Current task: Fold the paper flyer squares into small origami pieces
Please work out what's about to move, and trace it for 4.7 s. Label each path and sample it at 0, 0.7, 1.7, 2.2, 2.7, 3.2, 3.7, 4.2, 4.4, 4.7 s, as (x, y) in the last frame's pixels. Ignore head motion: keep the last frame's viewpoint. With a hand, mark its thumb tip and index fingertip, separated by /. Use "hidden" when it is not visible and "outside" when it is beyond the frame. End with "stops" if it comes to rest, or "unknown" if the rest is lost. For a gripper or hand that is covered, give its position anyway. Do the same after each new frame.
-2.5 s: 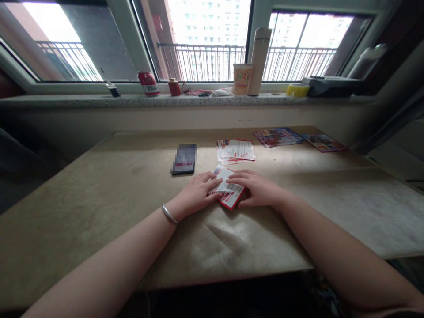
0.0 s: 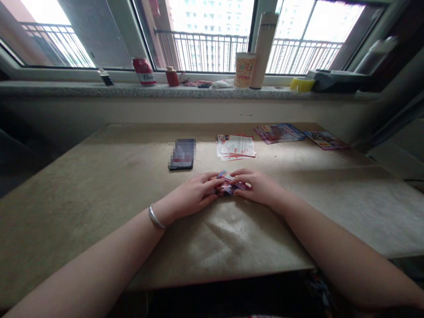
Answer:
left hand: (217, 195)/(229, 181) (221, 189)/(227, 181) (223, 189)/(228, 178) (225, 188)/(229, 177) (223, 191)/(229, 176) (220, 190)/(227, 180) (221, 187)/(227, 177) stops
right hand: (235, 193)/(228, 186) (235, 190)/(227, 185) (235, 189)/(228, 181) (235, 187)/(230, 180) (236, 188)/(231, 180) (235, 184)/(224, 178) (237, 185)/(228, 177) stops

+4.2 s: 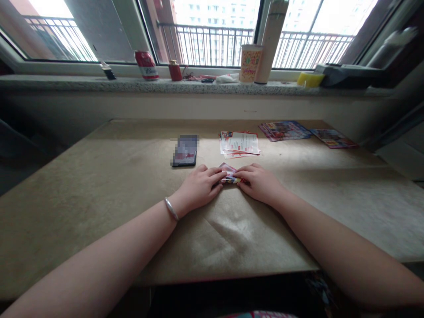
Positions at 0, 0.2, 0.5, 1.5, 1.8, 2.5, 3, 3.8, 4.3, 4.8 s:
left hand: (224, 185)/(230, 176) (224, 184)/(230, 175) (224, 184)/(230, 175) (222, 183)/(229, 173) (222, 183)/(228, 173) (222, 183)/(228, 173) (222, 183)/(227, 172) (222, 184)/(227, 174) (221, 185)/(223, 171) (223, 187)/(230, 186)
right hand: (238, 183)/(232, 177) (238, 183)/(232, 177) (238, 183)/(232, 177) (236, 183)/(230, 176) (236, 182)/(231, 176) (230, 169)/(223, 167) (234, 174)/(229, 171) (233, 183)/(228, 184) stops

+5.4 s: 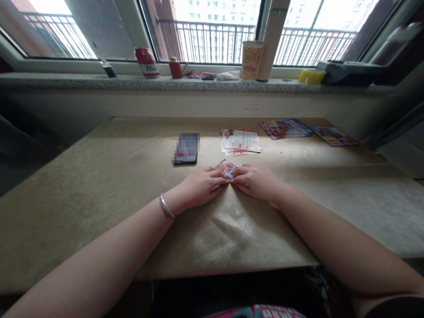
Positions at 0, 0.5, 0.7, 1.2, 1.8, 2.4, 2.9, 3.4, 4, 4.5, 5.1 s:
left hand: (222, 188)/(231, 184) (221, 189)/(231, 184) (222, 189)/(230, 184) (224, 188)/(233, 181) (225, 188)/(233, 182) (225, 188)/(233, 182) (227, 189)/(235, 180) (230, 191)/(236, 175) (223, 185)/(229, 179) (215, 182)/(218, 182) (204, 182)/(205, 186)
right hand: (235, 185)/(229, 184) (237, 185)/(231, 187) (240, 185)/(233, 187) (236, 180)/(233, 182) (250, 181)/(246, 184) (265, 180)/(257, 183) (262, 167)/(256, 168) (241, 177)/(235, 177) (242, 178)/(237, 180) stops

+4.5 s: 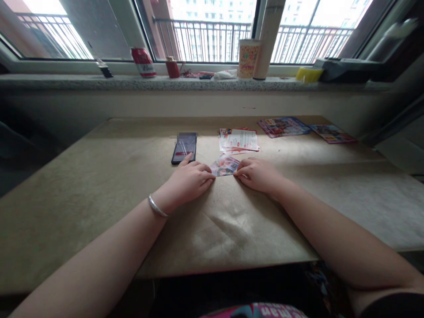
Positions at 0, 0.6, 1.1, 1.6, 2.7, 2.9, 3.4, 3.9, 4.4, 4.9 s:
red and white printed flyer square: (226, 166) (225, 167) (225, 168) (228, 168) (226, 168) (226, 167) (226, 166) (226, 171) (228, 184) (232, 182)
left hand: (212, 180)/(215, 180) (202, 181)/(202, 184) (197, 180)/(193, 186) (211, 179)/(216, 172) (213, 178)/(218, 166) (213, 179)/(217, 165) (210, 179)/(215, 157) (210, 169)/(214, 175) (216, 182)/(223, 180) (217, 186)/(223, 182)
right hand: (239, 176)/(234, 178) (240, 176)/(234, 178) (240, 176)/(235, 178) (246, 165)/(240, 160) (237, 175)/(232, 164) (238, 174)/(230, 159) (242, 172)/(232, 156) (241, 163)/(238, 175) (237, 178)/(232, 172) (239, 171)/(236, 160)

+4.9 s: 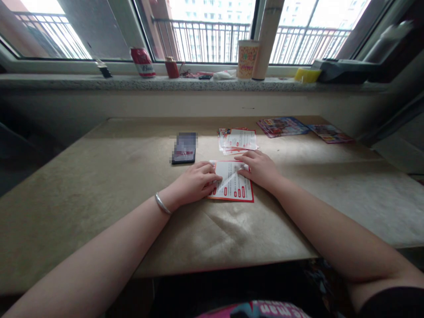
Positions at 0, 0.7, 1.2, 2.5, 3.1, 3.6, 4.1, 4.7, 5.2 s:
red and white printed flyer square: (231, 181) (231, 181) (229, 180) (223, 175) (227, 171) stops
left hand: (216, 185)/(222, 181) (222, 193)/(228, 179) (225, 196)/(228, 177) (217, 198)/(222, 178) (217, 181)/(220, 182) (212, 174)/(222, 166) (219, 178)/(225, 169) (222, 178)/(226, 168) (224, 177)/(226, 168)
right hand: (239, 170)/(235, 159) (238, 174)/(240, 155) (237, 176)/(235, 168) (237, 188)/(235, 192) (241, 178)/(243, 181) (236, 170)/(236, 169) (231, 174)/(231, 169) (231, 173)/(228, 168) (231, 171)/(228, 164)

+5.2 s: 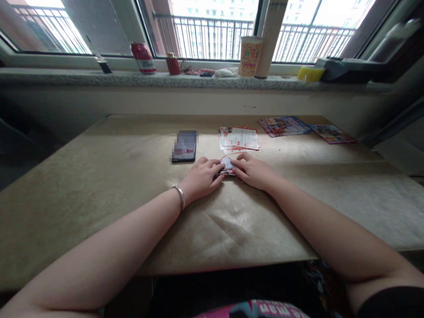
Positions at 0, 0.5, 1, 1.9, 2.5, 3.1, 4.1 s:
right hand: (233, 170)/(229, 163) (227, 180)/(224, 172) (228, 178)/(226, 168) (230, 179)/(228, 172) (231, 183)/(227, 178) (232, 178)/(227, 172) (229, 178)/(223, 163)

